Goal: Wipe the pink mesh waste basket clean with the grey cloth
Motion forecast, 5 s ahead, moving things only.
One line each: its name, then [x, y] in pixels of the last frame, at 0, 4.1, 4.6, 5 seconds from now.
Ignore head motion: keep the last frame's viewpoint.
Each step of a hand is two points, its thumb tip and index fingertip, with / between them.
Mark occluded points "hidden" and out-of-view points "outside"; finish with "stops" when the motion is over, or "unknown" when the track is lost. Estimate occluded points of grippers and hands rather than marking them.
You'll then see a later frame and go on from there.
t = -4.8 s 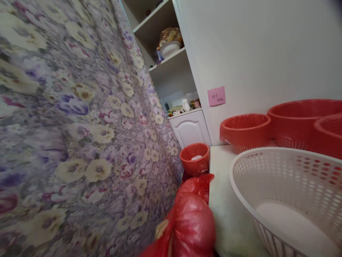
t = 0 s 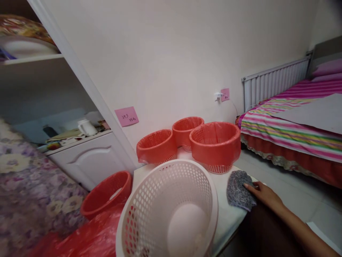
pink mesh waste basket: [171, 213] hidden [184, 230] [174, 230]
grey knitted cloth: [240, 190] [214, 230] [231, 223] outside
right hand: [248, 185]/[252, 187] [213, 224]/[208, 214] [225, 215]/[221, 205] [203, 240]/[198, 238]

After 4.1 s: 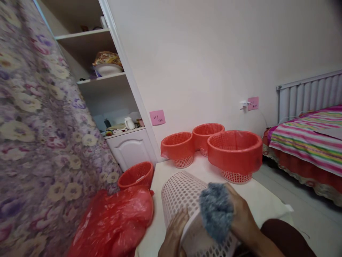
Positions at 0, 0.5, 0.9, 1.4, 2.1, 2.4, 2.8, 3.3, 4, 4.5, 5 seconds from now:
pink mesh waste basket: hidden [190, 219] [183, 216] [187, 222] [190, 222] [191, 224] [191, 222] [188, 221] [192, 223] stops
grey knitted cloth: [216, 211] [237, 221] [199, 223] [234, 221] [236, 221] [220, 207] [232, 211] [210, 215] [221, 208] [243, 226] [218, 212]
right hand: [216, 207]/[213, 198] [231, 211]/[230, 204] [206, 213]/[202, 210] [227, 212]/[226, 206] [231, 213]/[229, 208] [216, 210]/[213, 199] [224, 210]/[222, 203] [213, 211]/[207, 201] [218, 211]/[215, 203] [235, 215]/[234, 204] [218, 213]/[211, 199]

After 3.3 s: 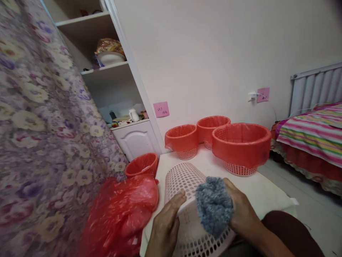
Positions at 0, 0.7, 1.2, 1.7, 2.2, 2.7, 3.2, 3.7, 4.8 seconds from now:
pink mesh waste basket: [191, 208] [196, 211] [198, 210] [196, 209] [197, 211] [191, 206] [190, 205] [199, 205] [201, 205]
grey knitted cloth: [214, 205] [225, 198] [246, 216] [221, 202] [259, 216] [218, 197] [210, 197] [235, 200] [244, 214]
left hand: [174, 216]/[185, 199] [174, 217]/[184, 200] [176, 219]/[185, 202] [180, 215]/[193, 200] [173, 222]/[183, 205] [181, 223]/[194, 204] [184, 220]/[198, 202] [186, 220]/[200, 202] [176, 209]/[184, 194]
right hand: [217, 201]/[211, 191] [222, 201]/[219, 193] [238, 206]/[237, 195] [221, 203]/[215, 190] [252, 210]/[249, 201] [219, 213]/[224, 178] [216, 209]/[206, 180] [233, 206]/[233, 190] [241, 205]/[242, 197]

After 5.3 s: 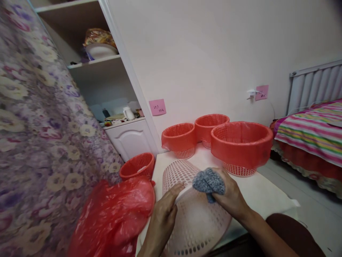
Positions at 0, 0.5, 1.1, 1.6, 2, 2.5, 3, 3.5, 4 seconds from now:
pink mesh waste basket: [192, 207] [189, 201] [184, 203] [185, 204] [183, 207] [183, 205] [187, 201] stops
grey knitted cloth: [209, 183] [224, 191] [226, 216] [213, 185] [226, 216] [222, 193] [218, 185] [228, 215] [215, 182]
left hand: [171, 207]/[183, 188] [164, 208]/[172, 190] [159, 213]/[165, 196] [161, 208]/[170, 191] [157, 214]/[163, 196] [160, 212]/[166, 195] [159, 209]/[165, 192] [161, 210]/[166, 193] [162, 208]/[166, 190]
right hand: [218, 191]/[210, 172] [222, 195]/[222, 179] [224, 206]/[222, 202] [216, 192]/[214, 174] [223, 210]/[224, 205] [218, 198]/[219, 184] [217, 192]/[219, 176] [224, 207]/[227, 202] [216, 187]/[216, 169]

